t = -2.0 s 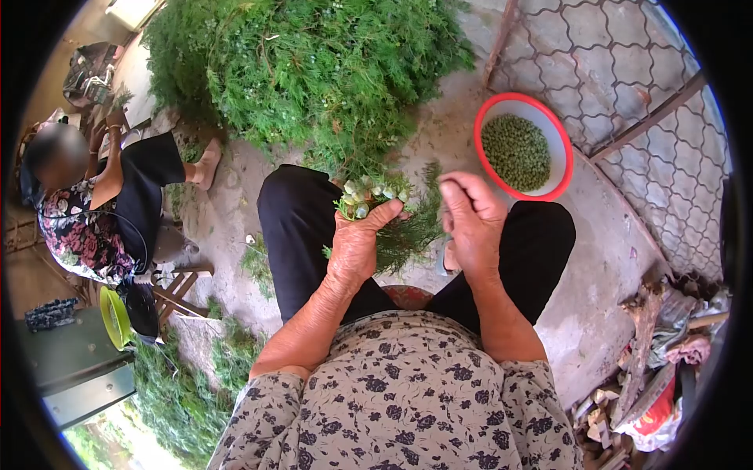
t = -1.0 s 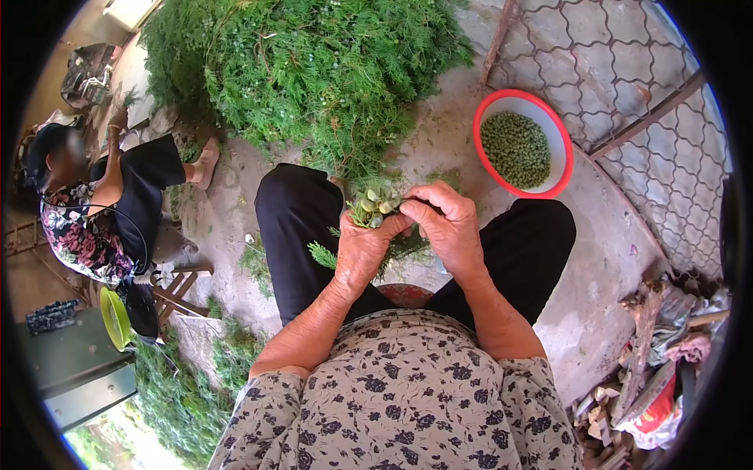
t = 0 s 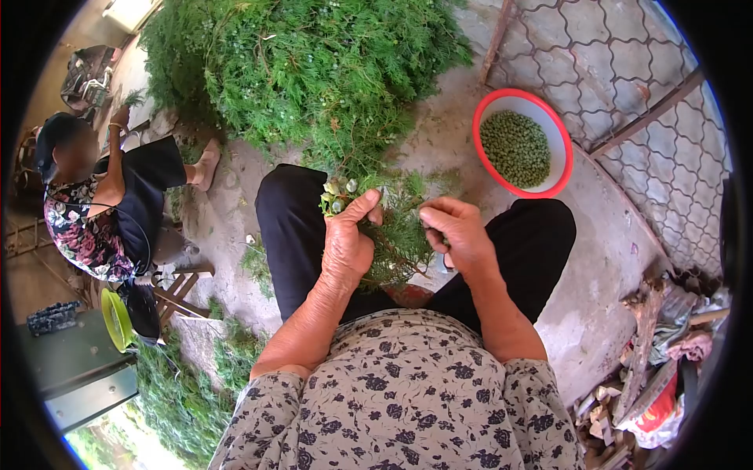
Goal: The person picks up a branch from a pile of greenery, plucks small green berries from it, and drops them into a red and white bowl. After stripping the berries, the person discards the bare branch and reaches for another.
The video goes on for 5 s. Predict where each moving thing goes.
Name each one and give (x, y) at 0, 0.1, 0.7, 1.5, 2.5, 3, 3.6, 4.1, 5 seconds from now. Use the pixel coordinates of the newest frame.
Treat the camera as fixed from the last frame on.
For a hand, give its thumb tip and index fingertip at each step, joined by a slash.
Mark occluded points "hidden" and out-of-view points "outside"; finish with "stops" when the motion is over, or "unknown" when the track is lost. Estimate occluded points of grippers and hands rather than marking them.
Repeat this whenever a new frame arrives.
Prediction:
small cypress branch with berries: (388, 228) (388, 228) (383, 231) (396, 230) (410, 81) (429, 92) (424, 89) (437, 98) (435, 97)
red and white bowl: (522, 143) (522, 143) (522, 143) (522, 143) (522, 143) (518, 133) (519, 131) (508, 89) (508, 89)
left hand: (372, 193)/(366, 189) (371, 193)/(370, 193) (392, 206)/(380, 192) (403, 212)/(401, 196) (426, 69)/(422, 60) (439, 70)/(436, 60) (438, 64)/(436, 62) (451, 82)/(454, 79) (447, 79)/(447, 79)
right hand: (427, 209)/(423, 210) (415, 213)/(412, 214) (404, 214)/(405, 218) (413, 203)/(407, 207) (424, 65)/(425, 68) (537, 106)/(552, 101) (582, 119)/(566, 123) (502, 59)/(492, 55) (450, 64)/(443, 59)

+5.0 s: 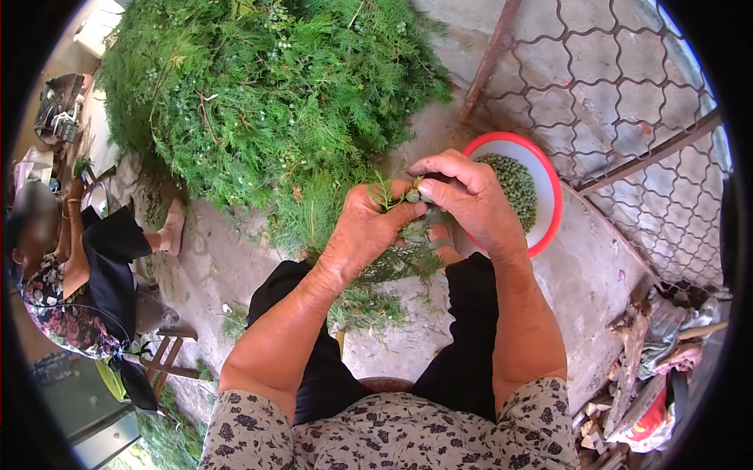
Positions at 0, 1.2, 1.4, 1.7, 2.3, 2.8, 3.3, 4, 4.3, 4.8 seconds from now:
small cypress branch with berries: (407, 233) (398, 227) (397, 228) (392, 231) (393, 226) (397, 222) (394, 226) (395, 220) (398, 224) (401, 223)
left hand: (424, 207)/(425, 199) (403, 182)/(404, 185) (405, 182)/(405, 185) (400, 177)/(395, 180) (401, 177)/(396, 183) (404, 180)/(405, 186) (405, 183)/(410, 181) (396, 170)/(391, 168) stops
right hand: (430, 186)/(421, 172) (419, 162)/(416, 161) (398, 172)/(403, 165) (408, 168)/(405, 172) (411, 169)/(411, 164) (419, 166)/(415, 156) (427, 160)/(421, 162) (393, 189)/(395, 174) (409, 186)/(403, 185) (406, 183)/(402, 181)

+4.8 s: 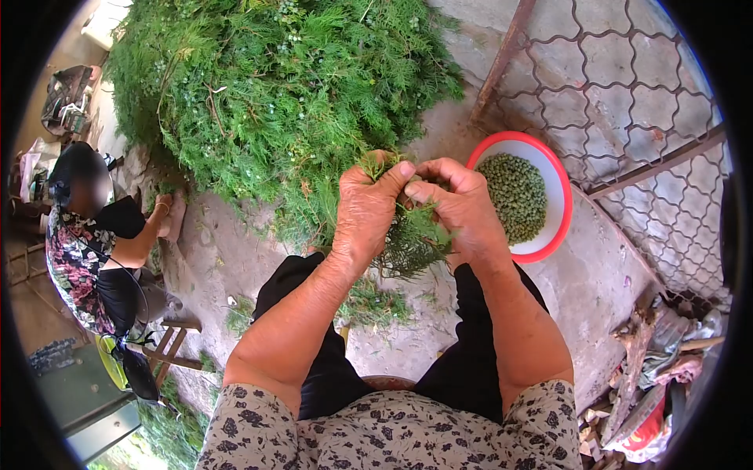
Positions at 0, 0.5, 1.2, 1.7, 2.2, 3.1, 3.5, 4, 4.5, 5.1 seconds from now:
small cypress branch with berries: (409, 223) (404, 213) (398, 194) (403, 160) (404, 152) (395, 142) (289, 234) (218, 374) (211, 462) hidden
left hand: (408, 165)/(407, 168) (390, 152)/(389, 155) (331, 137)/(350, 148) (312, 117)/(335, 118) (303, 119)/(361, 124) (403, 189)/(400, 198) (303, 238)/(304, 239) (240, 378)/(239, 375) (225, 457)/(229, 456) (170, 337)/(173, 330)
right hand: (416, 183)/(412, 181) (496, 149)/(489, 154) (495, 175)/(488, 163) (431, 187)/(422, 170) (436, 174)/(430, 168) (413, 170)/(412, 156) (455, 208)/(448, 189) (459, 199)/(453, 189) (453, 194)/(453, 182) (441, 231)/(441, 213)

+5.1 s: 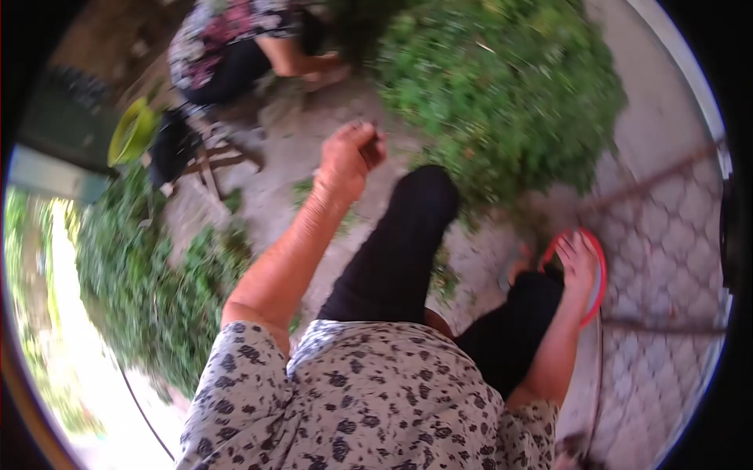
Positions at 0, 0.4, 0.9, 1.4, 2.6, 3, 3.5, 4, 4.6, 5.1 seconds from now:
forked cypress branch with berries: hidden (467, 193) (467, 193) (452, 182) (543, 200) (524, 227) (500, 226) (498, 225) (499, 229) (504, 222)
left hand: (365, 126)/(371, 125) (509, 103)/(513, 106) (571, 200)/(573, 205) (560, 180)/(558, 183) (515, 164)/(517, 162) (522, 215)/(522, 211) (517, 229)/(518, 222) (515, 235)/(520, 233) (508, 226)/(509, 224) (504, 219)/(509, 216)
right hand: (577, 235)/(575, 229) (560, 230)/(556, 226) (476, 209)/(472, 207) (457, 188)/(455, 187) (539, 214)/(539, 214) (515, 263)/(513, 261) (544, 240)/(546, 235) (526, 231)/(530, 231) (523, 241)/(527, 236) (519, 242)/(522, 246)

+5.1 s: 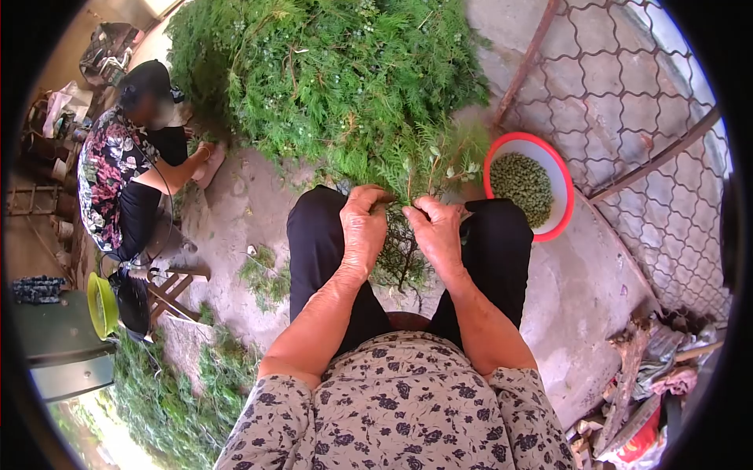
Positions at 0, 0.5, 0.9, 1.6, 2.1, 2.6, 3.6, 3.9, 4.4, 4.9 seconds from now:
forked cypress branch with berries: (409, 190) (405, 192) (409, 196) (405, 202) (400, 205) (400, 205) (402, 210) (398, 207) stops
left hand: (381, 200)/(382, 195) (389, 199)/(387, 192) (391, 202)/(390, 196) (400, 205)/(400, 203) (397, 210)/(398, 206) (398, 214)/(398, 206) (404, 216)/(401, 208) (406, 222)/(404, 220) (408, 220)/(405, 214) (407, 219)/(404, 205)
right hand: (409, 211)/(415, 211) (395, 219)/(404, 220) (426, 196)/(424, 190) (413, 205)/(413, 194) (409, 208)/(409, 195) (410, 209)/(408, 198) (424, 206)/(418, 196) (403, 216)/(403, 205) (430, 197)/(426, 199) (408, 209)/(412, 192)

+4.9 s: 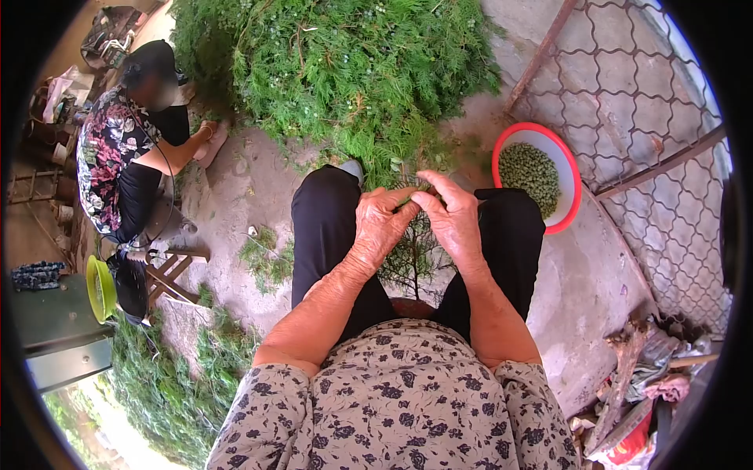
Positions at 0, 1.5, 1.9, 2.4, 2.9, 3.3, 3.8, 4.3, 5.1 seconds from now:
forked cypress branch with berries: (407, 188) (414, 194) (412, 188) (410, 181) (408, 186) (409, 185) (418, 188) (429, 183) (433, 169)
left hand: (417, 204)/(414, 189) (383, 171)/(380, 182) (396, 180)/(391, 185) (419, 190)/(417, 181) (424, 201)/(420, 193) (423, 207)/(420, 204) (434, 209)/(433, 210) (430, 203)/(427, 197) (402, 172)/(393, 167)
right hand: (419, 194)/(423, 176) (469, 189)/(467, 184) (438, 185)/(440, 191) (410, 203)/(417, 208) (433, 196)/(434, 178) (429, 201)/(430, 186) (545, 160)/(554, 148) (440, 220)/(446, 197) (421, 207)/(424, 199)

